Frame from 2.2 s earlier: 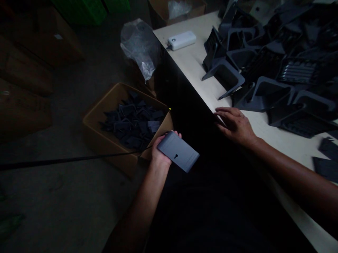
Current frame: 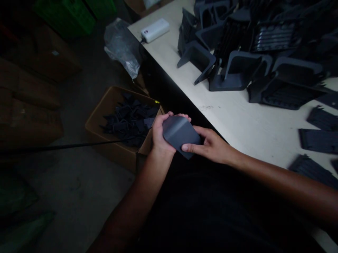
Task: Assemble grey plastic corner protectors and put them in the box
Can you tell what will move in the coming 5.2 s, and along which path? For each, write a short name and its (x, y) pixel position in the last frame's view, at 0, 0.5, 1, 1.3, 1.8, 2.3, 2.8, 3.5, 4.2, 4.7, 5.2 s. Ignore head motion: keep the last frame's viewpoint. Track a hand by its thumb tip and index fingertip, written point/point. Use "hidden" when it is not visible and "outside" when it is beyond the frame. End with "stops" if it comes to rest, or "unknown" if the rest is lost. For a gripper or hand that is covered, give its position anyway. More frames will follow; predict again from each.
grey corner protector with keyhole cover: (181, 136) (190, 135) (182, 135) (188, 135) (186, 132) (186, 123) (193, 140) (199, 147) hidden hidden hidden
left hand: (168, 114)/(171, 115) (176, 114)/(183, 113) (169, 114)/(173, 113) (170, 116)/(172, 118) (173, 121)/(172, 132) (172, 124)/(175, 128) (186, 115)/(192, 118) (182, 128)/(183, 138) (151, 122)/(162, 118) (171, 141)/(177, 137) (165, 146)/(169, 143)
right hand: (184, 148)/(182, 138) (207, 132)/(198, 142) (199, 131)/(188, 130) (202, 125)/(192, 128) (206, 121)/(197, 116) (211, 117)/(198, 120) (203, 138)/(192, 138) (202, 135)/(192, 139) (198, 128)/(189, 127) (193, 138)/(188, 135) (214, 115)/(209, 111)

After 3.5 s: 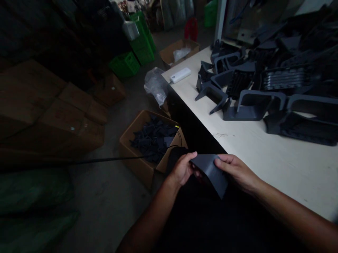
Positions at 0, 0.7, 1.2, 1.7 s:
left hand: (196, 152)/(197, 161) (171, 144)/(180, 141) (186, 162)/(192, 159) (181, 166)/(184, 163)
right hand: (213, 161)/(205, 163) (210, 154)/(203, 152) (205, 163)/(202, 159) (224, 144)/(221, 140)

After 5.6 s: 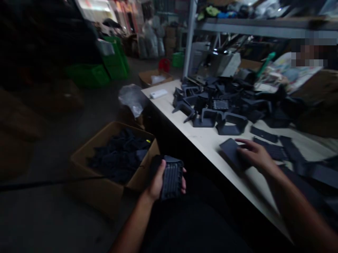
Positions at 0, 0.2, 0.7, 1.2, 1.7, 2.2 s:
ribbed grey corner protector body: (171, 179) (178, 174) (186, 161) (182, 158) stops
flat grey keyhole cover plate: (234, 153) (229, 148) (218, 144) (188, 146) (186, 145) (185, 145)
left hand: (167, 159)/(188, 171) (164, 153)/(186, 160) (172, 143)/(190, 143) (174, 141)/(187, 141) (172, 140)/(188, 143) (171, 141)/(187, 142)
right hand: (236, 142)/(234, 140) (230, 144)/(231, 137) (221, 155)/(221, 145) (189, 163)/(189, 150) (186, 165)/(186, 150) (186, 166)/(187, 151)

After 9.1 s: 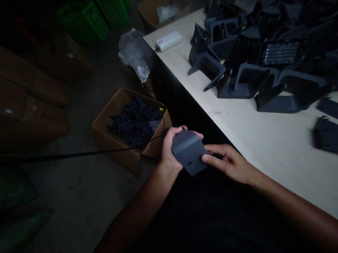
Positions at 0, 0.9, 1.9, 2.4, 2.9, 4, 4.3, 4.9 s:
ribbed grey corner protector body: (187, 150) (207, 139) (204, 149) (188, 140) (198, 136) (196, 151) (161, 124) hidden
flat grey keyhole cover plate: (191, 156) (208, 141) (205, 153) (189, 142) (197, 144) (198, 152) (162, 123) hidden
left hand: (181, 128)/(186, 129) (190, 116)/(206, 116) (183, 132)/(188, 136) (178, 135)/(175, 140) (177, 129)/(186, 131) (178, 133)/(186, 138) (140, 125)/(147, 126) (178, 136)/(185, 133)
right hand: (201, 158)/(192, 155) (220, 127)/(214, 142) (208, 136)/(209, 150) (212, 136)/(209, 127) (206, 142)/(198, 145) (202, 143)/(196, 148) (204, 138)/(198, 135) (201, 139)/(195, 140)

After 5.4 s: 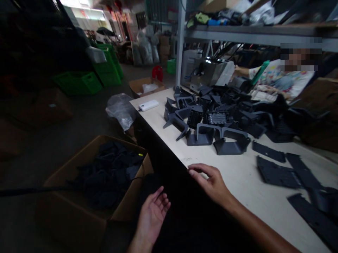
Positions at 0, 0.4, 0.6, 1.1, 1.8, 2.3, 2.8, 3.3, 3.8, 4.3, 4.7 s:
ribbed grey U-shaped bracket: (230, 147) (227, 144) (224, 145) (232, 136) (246, 125) (265, 126) (262, 124) (259, 123) (202, 180) (162, 223) (163, 219)
grey U-shaped bracket: (234, 136) (235, 135) (230, 137) (236, 133) (240, 136) (247, 141) (248, 154) (248, 154) (240, 157) (247, 148) (226, 146)
grey U-shaped bracket: (201, 136) (201, 136) (201, 136) (191, 143) (202, 134) stops
left hand: (157, 195)/(161, 189) (174, 194)/(176, 190) (176, 189)/(177, 182) (183, 153)/(174, 142) (195, 132)/(187, 123) (187, 129)/(179, 123) (180, 130)/(176, 126) (184, 152)/(175, 143) (213, 199)/(206, 195) (157, 209)/(167, 195) (163, 200)/(178, 192)
right hand: (191, 171)/(188, 168) (217, 145)/(221, 142) (216, 149)/(218, 149) (237, 140)/(235, 141) (266, 118)/(262, 118) (297, 116)/(293, 112) unknown

